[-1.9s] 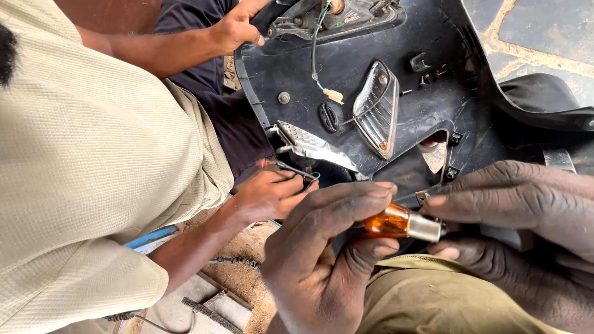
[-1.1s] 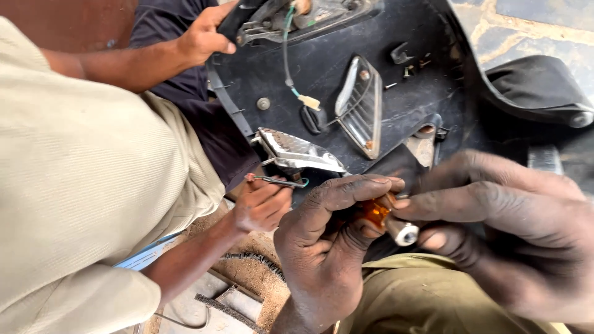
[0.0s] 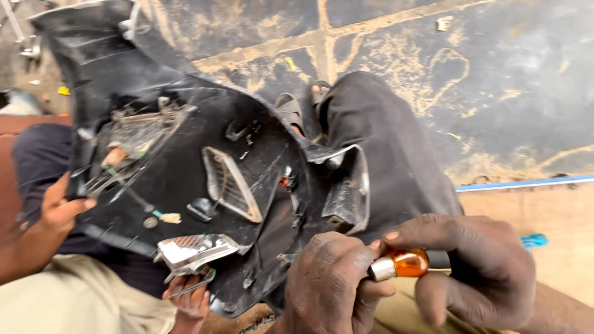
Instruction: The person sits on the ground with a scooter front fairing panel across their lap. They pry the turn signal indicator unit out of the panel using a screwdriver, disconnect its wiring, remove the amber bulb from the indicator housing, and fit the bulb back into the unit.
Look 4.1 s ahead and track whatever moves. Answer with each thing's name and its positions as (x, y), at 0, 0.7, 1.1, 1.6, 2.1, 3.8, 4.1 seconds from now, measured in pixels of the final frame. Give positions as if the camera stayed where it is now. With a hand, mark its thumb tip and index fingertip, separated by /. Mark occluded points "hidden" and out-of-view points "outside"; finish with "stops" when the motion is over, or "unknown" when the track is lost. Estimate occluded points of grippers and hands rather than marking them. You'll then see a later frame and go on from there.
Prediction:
amber bulb: (401, 264) (379, 268) (374, 262) (505, 160) (552, 202) (537, 299) (477, 321)
left hand: (392, 292)/(365, 243) (374, 293)/(354, 262) (363, 273)/(351, 260) (304, 261)/(283, 248) (274, 252)/(251, 244) unknown
right hand: (420, 309)/(401, 231) (401, 270)/(379, 240) (402, 265)/(371, 243) (506, 172)/(512, 159) (558, 199)/(568, 199) (525, 292)/(528, 294) (478, 317)/(480, 311)

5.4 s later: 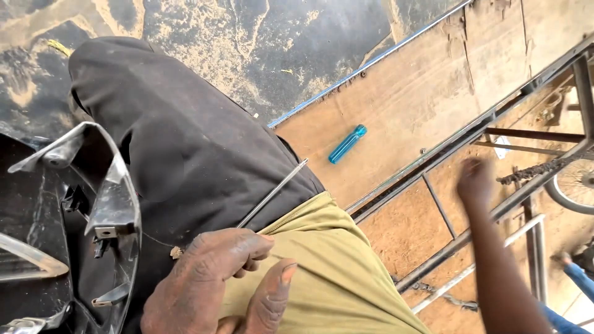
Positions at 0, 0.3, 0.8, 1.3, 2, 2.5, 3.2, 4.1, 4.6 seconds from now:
amber bulb: (473, 164) (427, 179) (408, 187) (390, 204) (270, 259) outside outside outside outside
left hand: (288, 268)/(258, 245) (285, 270)/(259, 244) (276, 268)/(246, 248) (261, 282)/(229, 252) outside/(176, 311) outside outside outside outside
right hand: (469, 160)/(473, 160) (420, 178)/(426, 175) (402, 184)/(407, 183) (387, 207)/(384, 204) (281, 246)/(271, 253) outside/(219, 329) outside unknown

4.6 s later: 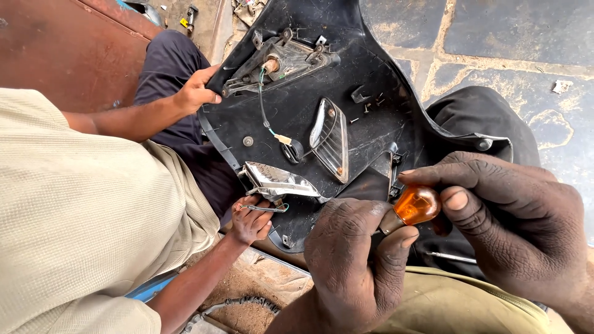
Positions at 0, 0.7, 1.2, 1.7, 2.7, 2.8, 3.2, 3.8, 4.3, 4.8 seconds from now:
amber bulb: (412, 208) (399, 209) (400, 209) (409, 219) (383, 211) (378, 213) (373, 221) (369, 219) (372, 224) (384, 236)
left hand: (415, 232)/(387, 207) (407, 236)/(372, 206) (405, 236)/(376, 201) (407, 247)/(382, 224) (384, 240)/(365, 225) (374, 240)/(359, 230) (369, 254)/(357, 247) (375, 259)/(370, 249) (370, 265)/(368, 254) (373, 251)/(359, 241)
right hand: (442, 197)/(411, 172) (430, 200)/(399, 170) (419, 225)/(401, 182) (424, 234)/(406, 188) (409, 221)/(392, 188) (406, 220)/(390, 193) (390, 229)/(373, 196) (387, 223)/(366, 193) (384, 245)/(364, 198) (381, 250)/(371, 232)

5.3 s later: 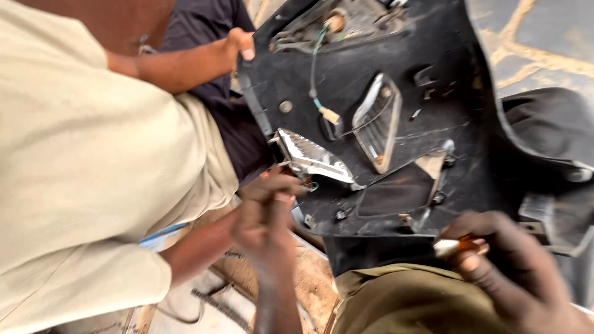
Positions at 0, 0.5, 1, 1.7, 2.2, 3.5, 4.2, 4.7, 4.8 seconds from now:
amber bulb: (459, 247) (447, 242) (462, 221) hidden hidden (475, 220) (449, 279) (424, 272) (421, 276)
chrome indicator housing with red connector: (314, 160) (317, 159) (299, 147) (355, 192) (382, 240) (369, 266) (368, 252) (371, 242) (371, 238)
left hand: (290, 192)/(292, 188) (311, 184)/(310, 148) (301, 184)/(296, 171) (364, 232)/(342, 200) (385, 268)/(382, 269) (293, 189)/(301, 176) stops
right hand: (457, 260)/(444, 243) (449, 251)/(434, 231) (464, 241)/(452, 208) (478, 237)/(470, 245) (432, 223)/(407, 218) (498, 222)/(478, 214) (448, 297)/(462, 259) (441, 287)/(439, 257) (436, 292)/(435, 265)

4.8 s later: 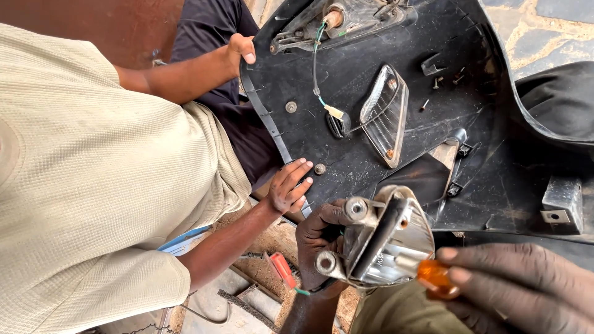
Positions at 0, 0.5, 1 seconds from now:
amber bulb: (429, 274) (413, 220) hidden
chrome indicator housing with red connector: (381, 238) (379, 229) (403, 211)
right hand: (445, 290)/(442, 261) (438, 305)/(391, 236) (434, 267)/(409, 226)

